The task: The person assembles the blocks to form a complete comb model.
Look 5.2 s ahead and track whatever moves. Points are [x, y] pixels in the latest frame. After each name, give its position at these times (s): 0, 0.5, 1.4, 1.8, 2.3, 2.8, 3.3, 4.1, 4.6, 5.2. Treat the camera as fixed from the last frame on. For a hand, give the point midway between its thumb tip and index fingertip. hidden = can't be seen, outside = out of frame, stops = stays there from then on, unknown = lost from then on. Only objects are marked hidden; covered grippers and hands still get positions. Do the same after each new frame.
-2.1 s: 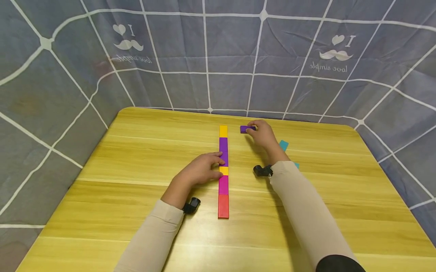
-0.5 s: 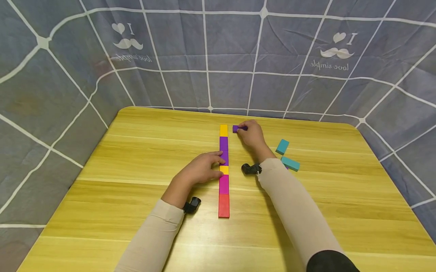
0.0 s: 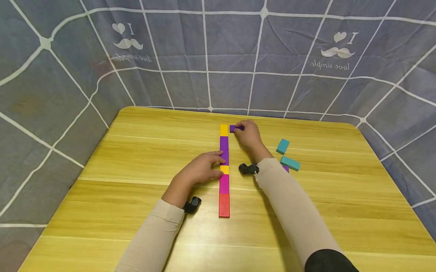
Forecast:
right hand: [233, 128] [231, 128] [232, 127] [234, 126] [238, 125] [252, 124] [275, 132] [283, 141] [281, 142] [281, 145]

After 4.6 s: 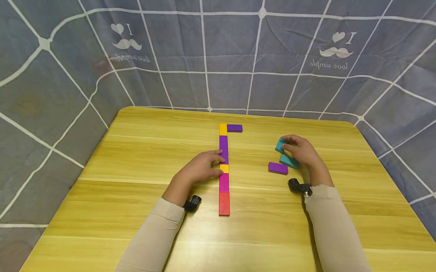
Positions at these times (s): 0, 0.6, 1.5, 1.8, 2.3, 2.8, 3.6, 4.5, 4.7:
teal block: [281, 144] [281, 146] [278, 147] [277, 146] [273, 147] [265, 144] [254, 142] [245, 142] [244, 141]
right hand: [280, 142] [279, 144] [277, 147] [276, 148] [271, 147] [263, 145] [251, 143] [243, 141] [242, 141]

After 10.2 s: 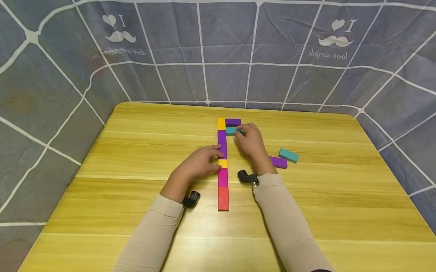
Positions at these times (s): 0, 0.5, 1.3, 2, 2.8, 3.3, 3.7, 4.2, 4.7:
teal block: [288, 155] [288, 155] [288, 155] [288, 155] [289, 155] [290, 153] [289, 151] [284, 149] [279, 150]
right hand: [234, 130] [237, 132] [249, 139] [276, 141] [285, 152] [285, 151] [287, 149] [283, 148] [277, 149]

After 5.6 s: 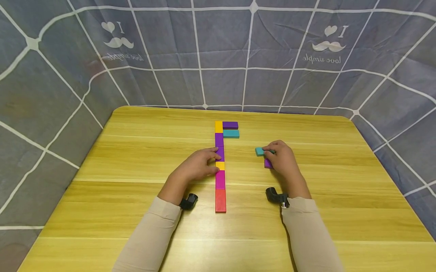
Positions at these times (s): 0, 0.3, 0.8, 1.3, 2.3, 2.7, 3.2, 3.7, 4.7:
teal block: [264, 151] [261, 150] [254, 147] [248, 146] [238, 144] [236, 142] [233, 143] stops
right hand: [262, 150] [258, 149] [252, 147] [247, 146] [236, 143] [234, 142] [233, 143] stops

